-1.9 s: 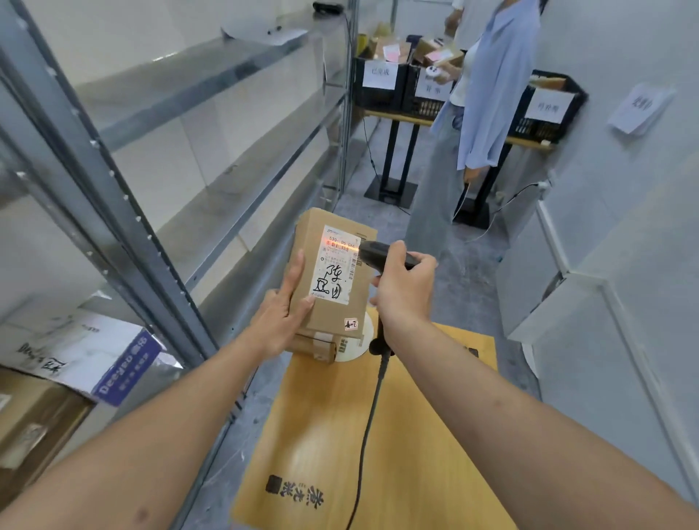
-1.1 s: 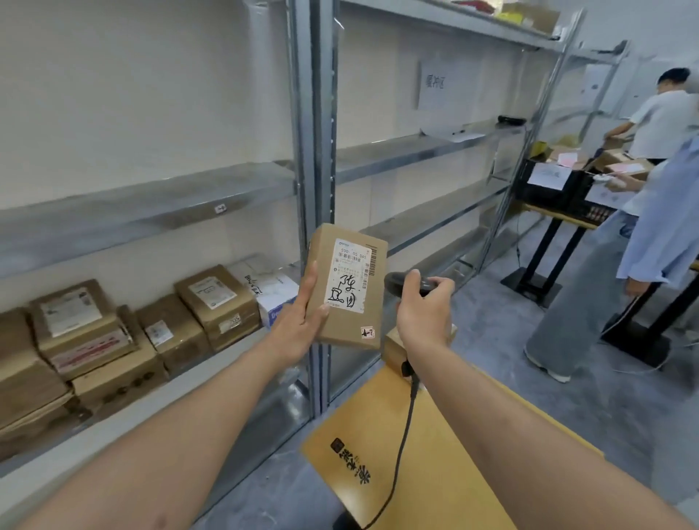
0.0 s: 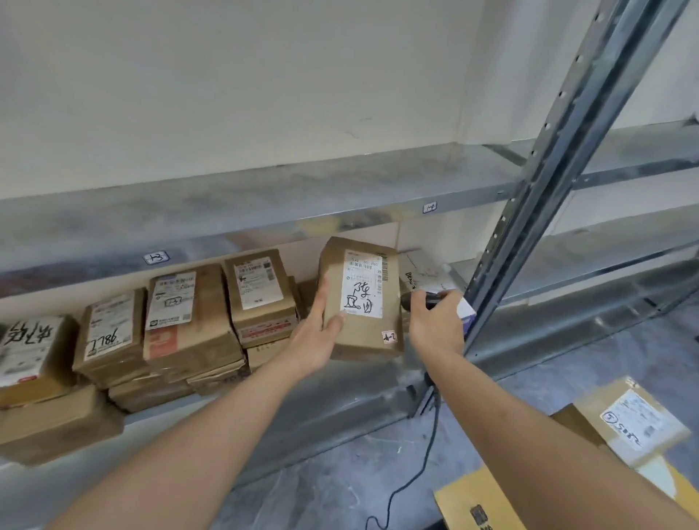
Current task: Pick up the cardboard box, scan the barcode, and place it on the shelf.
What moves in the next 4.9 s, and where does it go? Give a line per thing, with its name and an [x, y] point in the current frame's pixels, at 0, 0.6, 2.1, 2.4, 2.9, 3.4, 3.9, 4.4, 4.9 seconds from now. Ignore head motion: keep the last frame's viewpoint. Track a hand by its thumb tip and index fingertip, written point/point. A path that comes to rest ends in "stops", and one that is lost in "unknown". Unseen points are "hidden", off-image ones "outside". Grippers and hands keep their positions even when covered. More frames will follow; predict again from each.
cardboard box with handwritten Chinese characters: [360, 297] [327, 292] [322, 281] [323, 287] stops
cardboard box marked 5082: [623, 426] [623, 426] [623, 426] [623, 426] [623, 426] [623, 426] [661, 428] [625, 424] [616, 422]
black corded barcode scanner: [424, 302] [391, 285] [394, 276] [425, 298] [589, 406] outside outside [689, 470] [676, 471]
left hand: [342, 308]/[327, 267] [325, 294]/[294, 279] [360, 298]/[353, 278] [385, 311]/[382, 289] [516, 385]/[513, 356] [662, 459]/[653, 427] [662, 441]/[651, 423] [613, 413]/[612, 390] [600, 407]/[602, 379]
right hand: [424, 290]/[436, 302] [384, 273]/[400, 280] [398, 262]/[405, 274] [435, 285]/[440, 298] [613, 396]/[612, 411] outside outside outside [688, 465]/[692, 485]

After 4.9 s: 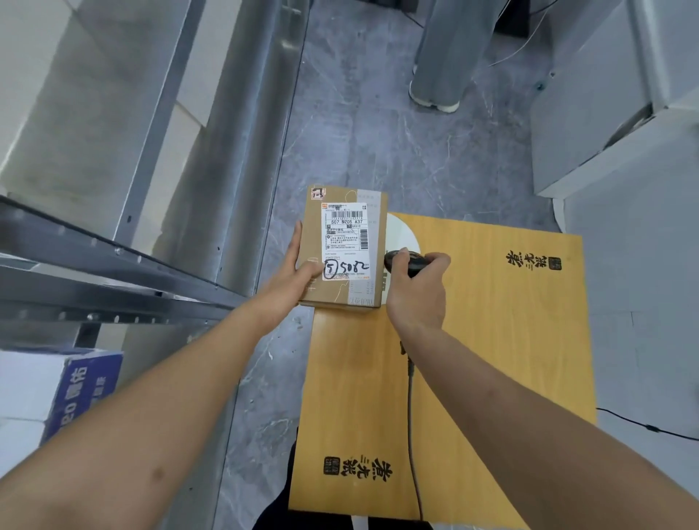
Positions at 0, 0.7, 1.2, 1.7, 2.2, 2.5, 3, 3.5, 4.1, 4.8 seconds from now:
cardboard box marked 5082: [343, 247] [323, 242] [309, 283] [185, 420] outside outside outside outside outside outside
black corded barcode scanner: [405, 263] [418, 271] [514, 391] outside outside outside outside outside outside outside
left hand: [320, 261]/[298, 219] [318, 301]/[266, 231] [313, 428]/[192, 346] unknown
right hand: [408, 251]/[421, 261] [436, 256]/[443, 261] [603, 382]/[546, 349] outside/[566, 471] outside outside outside outside outside outside

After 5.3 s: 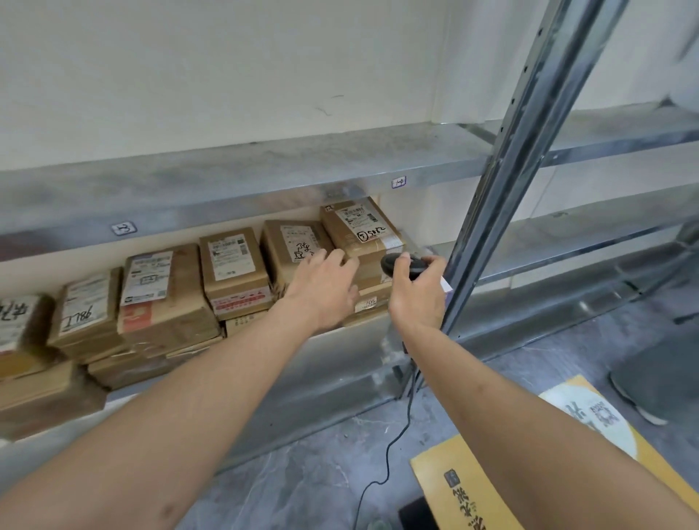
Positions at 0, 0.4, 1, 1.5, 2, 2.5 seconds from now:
black corded barcode scanner: [403, 267] [337, 325] [316, 405] [298, 399] [292, 379] [282, 360]
left hand: [355, 285]/[352, 260] [290, 351]/[288, 322] [273, 430]/[264, 405] [274, 424]/[265, 412] [266, 405]/[259, 393] [260, 387]/[257, 373]
right hand: [409, 252]/[419, 260] [340, 309]/[357, 317] [315, 394]/[330, 396] [293, 390]/[308, 392] [285, 378]/[301, 372] [274, 357]/[287, 358]

